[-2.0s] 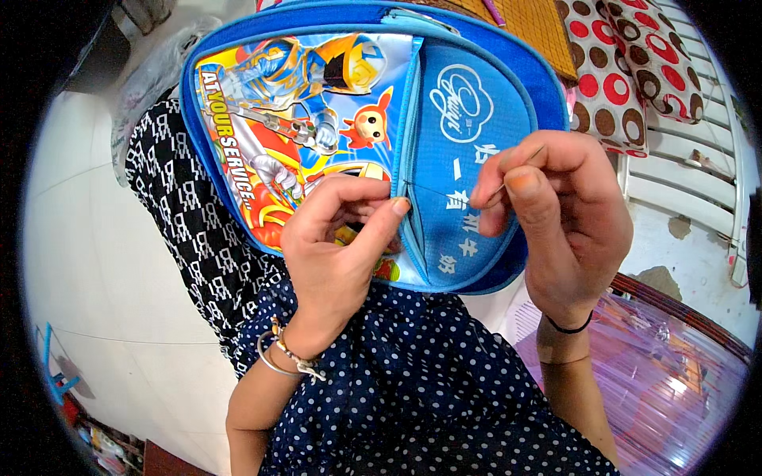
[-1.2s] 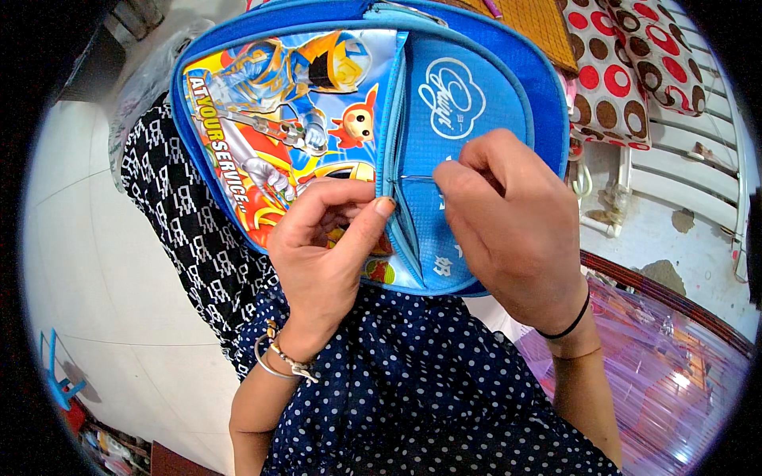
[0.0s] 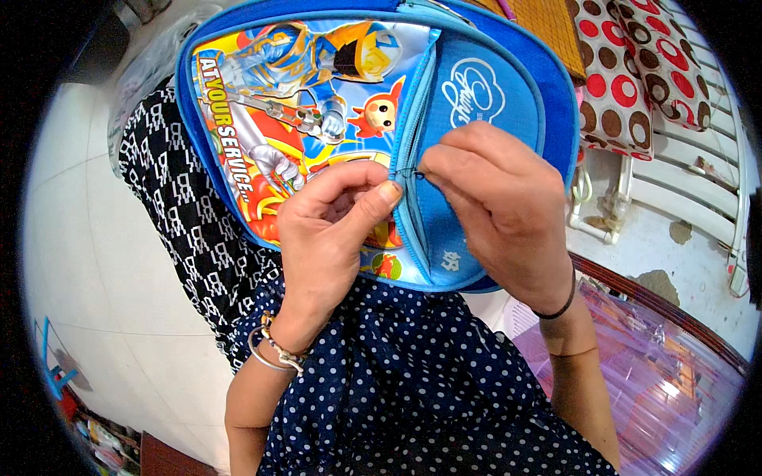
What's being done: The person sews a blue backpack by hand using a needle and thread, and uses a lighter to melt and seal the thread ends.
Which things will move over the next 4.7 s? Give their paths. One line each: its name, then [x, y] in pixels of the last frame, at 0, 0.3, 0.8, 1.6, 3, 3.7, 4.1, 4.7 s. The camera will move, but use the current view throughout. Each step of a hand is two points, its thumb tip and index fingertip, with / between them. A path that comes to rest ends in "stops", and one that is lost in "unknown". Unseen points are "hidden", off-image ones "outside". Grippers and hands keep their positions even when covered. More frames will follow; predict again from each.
sewing needle: [411, 173] [391, 174] [416, 174] [467, 175] hidden [296, 240] [330, 239] [375, 217]
purple lighter: [506, 8] [506, 8] [506, 8] [506, 8] [495, 0] [426, 305] [389, 270] [442, 299]
left hand: [392, 190]/[387, 173] [394, 191]/[386, 175] [397, 192]/[391, 178] [408, 203]/[394, 190] [325, 170]/[327, 172] [312, 241]/[311, 230] [318, 248]/[322, 241] [385, 273]/[375, 254]
right hand: [445, 176]/[440, 162] [432, 192]/[435, 174] [405, 202]/[404, 182] [493, 151]/[496, 140] [496, 2]/[500, 5] [460, 246]/[414, 343] [406, 226]/[379, 309] [425, 274]/[401, 250]

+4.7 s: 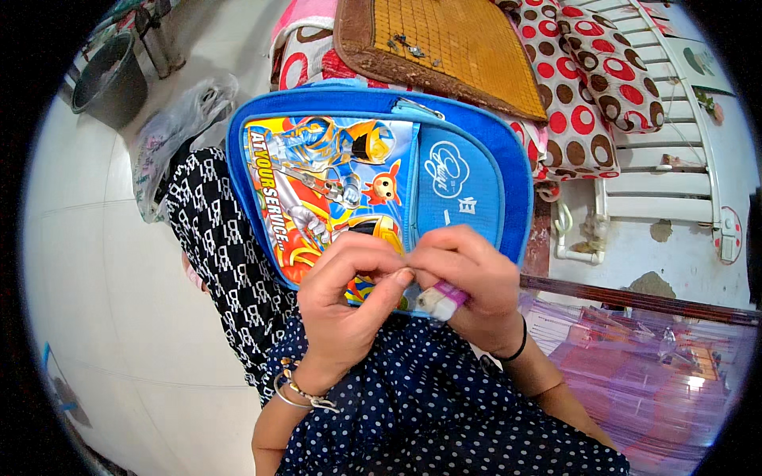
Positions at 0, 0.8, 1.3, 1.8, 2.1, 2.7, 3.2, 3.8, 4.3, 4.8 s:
sewing needle: [390, 246] [429, 223] [423, 228] [417, 225] [416, 224] [407, 223] [403, 223] [367, 247] [366, 253] [378, 237]
purple lighter: [443, 299] [449, 254] [436, 269] [434, 256] [438, 249] [437, 235] [463, 241] [490, 258] [419, 292] [416, 276]
left hand: [402, 277]/[395, 262] [410, 241]/[395, 227] [406, 246]/[392, 232] [398, 240]/[390, 226] [395, 234]/[392, 222] [402, 232]/[399, 225] [403, 232]/[396, 222] [353, 249]/[348, 241] [349, 256]/[348, 251] [364, 239]/[369, 235]
right hand: [428, 278]/[411, 256] [453, 239]/[451, 224] [444, 255]/[448, 240] [442, 247]/[439, 230] [445, 240]/[432, 220] [428, 226]/[422, 209] [434, 224]/[432, 212] [463, 268]/[444, 275] [425, 252]/[410, 316] [430, 244]/[405, 291]

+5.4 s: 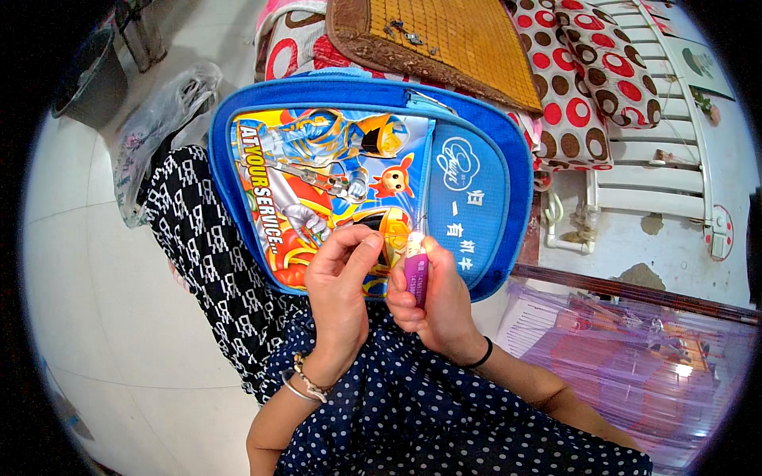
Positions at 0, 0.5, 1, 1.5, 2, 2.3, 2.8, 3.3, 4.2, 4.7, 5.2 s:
purple lighter: [416, 269] [516, 267] [559, 241] [472, 54] [439, 52] [442, 45] stops
black thread spool: hidden hidden hidden hidden hidden hidden hidden [153, 173] [135, 162] [109, 190] [119, 311]
left hand: [371, 240]/[374, 234] [330, 225]/[336, 219] [291, 176]/[298, 163] [354, 19]/[350, 22] [369, 13]/[363, 16] [379, 11]/[374, 16] outside [134, 192]/[138, 193] [141, 181]/[131, 183] [105, 240]/[107, 197] [144, 354]/[108, 272]
right hand: [430, 237]/[405, 284] [583, 247]/[487, 281] [604, 239]/[525, 236] [479, 60]/[475, 63] [442, 56]/[449, 51] [428, 39]/[431, 31] [449, 50]/[449, 51] [432, 59]/[435, 61] outside [143, 70]/[168, 59] [148, 223]/[177, 194]

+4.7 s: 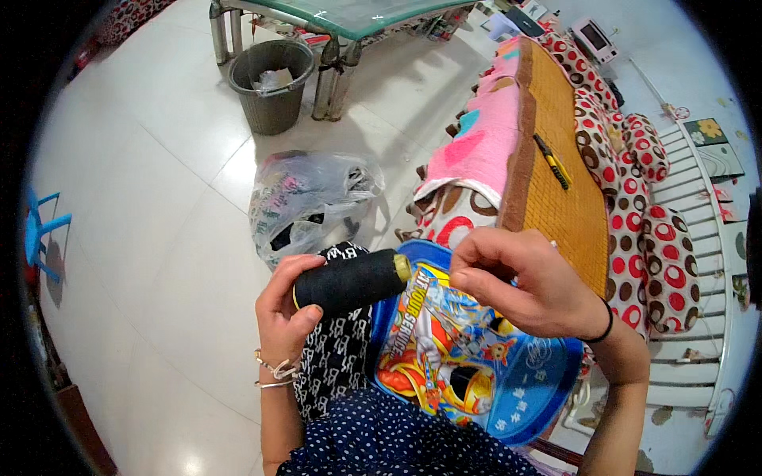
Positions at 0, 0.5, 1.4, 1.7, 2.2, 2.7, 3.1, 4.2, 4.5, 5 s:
sewing needle: hidden [436, 366] [437, 383] [445, 383] [438, 390] [417, 385] [412, 367] hidden hidden hidden
black thread spool: [351, 282] [361, 378] [376, 391] [369, 389] [376, 396] [384, 392] [380, 381] hidden hidden hidden
left hand: [323, 306]/[318, 263] [339, 400]/[327, 335] [348, 410]/[347, 357] [343, 407]/[339, 357] [347, 414]/[349, 366] [353, 410]/[355, 361] [355, 402]/[356, 354] [311, 228]/[310, 218] [447, 372]/[447, 368] [473, 401]/[472, 391]
right hand: [463, 281]/[470, 277] [460, 373]/[468, 364] [451, 390]/[458, 395] [464, 388]/[465, 388] [456, 398]/[459, 397] [453, 389]/[460, 391] [457, 388]/[465, 391] [521, 406]/[525, 397] [505, 403]/[507, 396] [491, 393]/[498, 387]

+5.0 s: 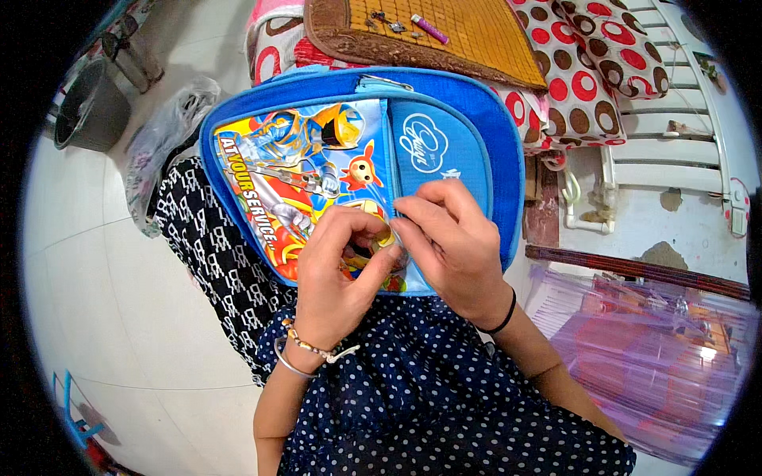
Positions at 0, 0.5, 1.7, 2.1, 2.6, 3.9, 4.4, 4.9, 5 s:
blue cartoon backpack: [362, 181] [360, 179] [355, 183] [339, 182] [333, 188] stops
purple lighter: [430, 29] [430, 29] [430, 34] [493, 45] [416, 219] [406, 223] stops
left hand: [388, 249]/[376, 235] [400, 230]/[385, 223] [391, 229]/[380, 224] [385, 210]/[376, 209] [386, 212]/[379, 206] [390, 218]/[382, 211] stops
right hand: [405, 225]/[407, 211] [433, 204]/[432, 194] [429, 38]/[431, 34] [503, 33]/[483, 41] [430, 190]/[410, 234] [417, 198]/[410, 237] [416, 200]/[410, 235] [412, 200]/[407, 232] [412, 199]/[404, 229]

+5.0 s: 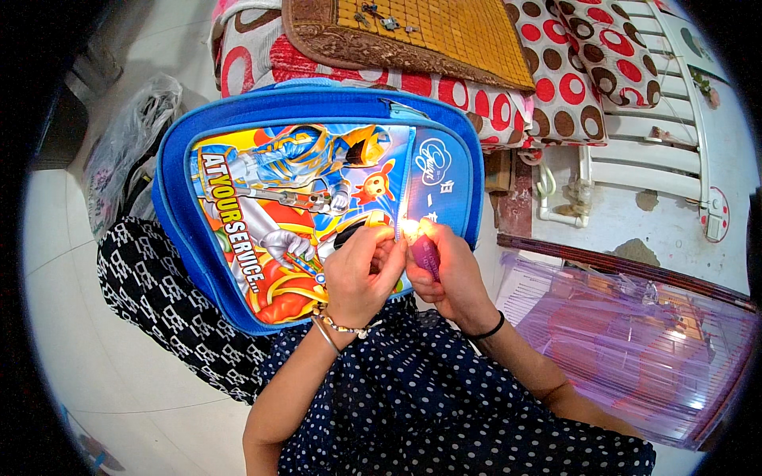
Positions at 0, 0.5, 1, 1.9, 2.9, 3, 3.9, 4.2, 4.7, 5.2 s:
blue cartoon backpack: [319, 203] [320, 203] [326, 202] [347, 205] [342, 208] [350, 208] [532, 228] [541, 238] [558, 245] [485, 249]
purple lighter: [425, 252] [442, 246] [416, 237] [429, 248] [505, 198] [514, 195] [634, 244] [638, 266] [645, 278] hidden
left hand: [402, 244]/[391, 236] [401, 247]/[392, 239] [398, 250]/[389, 244] [399, 253]/[393, 246] [400, 265]/[399, 232] [401, 263]/[406, 223] [456, 280]/[451, 273] [455, 277]/[453, 276] [470, 289]/[467, 289] [458, 300]/[460, 294]
right hand: [427, 222]/[422, 259] [447, 236]/[429, 249] [427, 244]/[421, 239] [433, 252]/[429, 245] [493, 191]/[484, 202] [500, 193]/[490, 200] [619, 248]/[615, 249] [624, 280]/[622, 267] [632, 298]/[634, 277] unknown

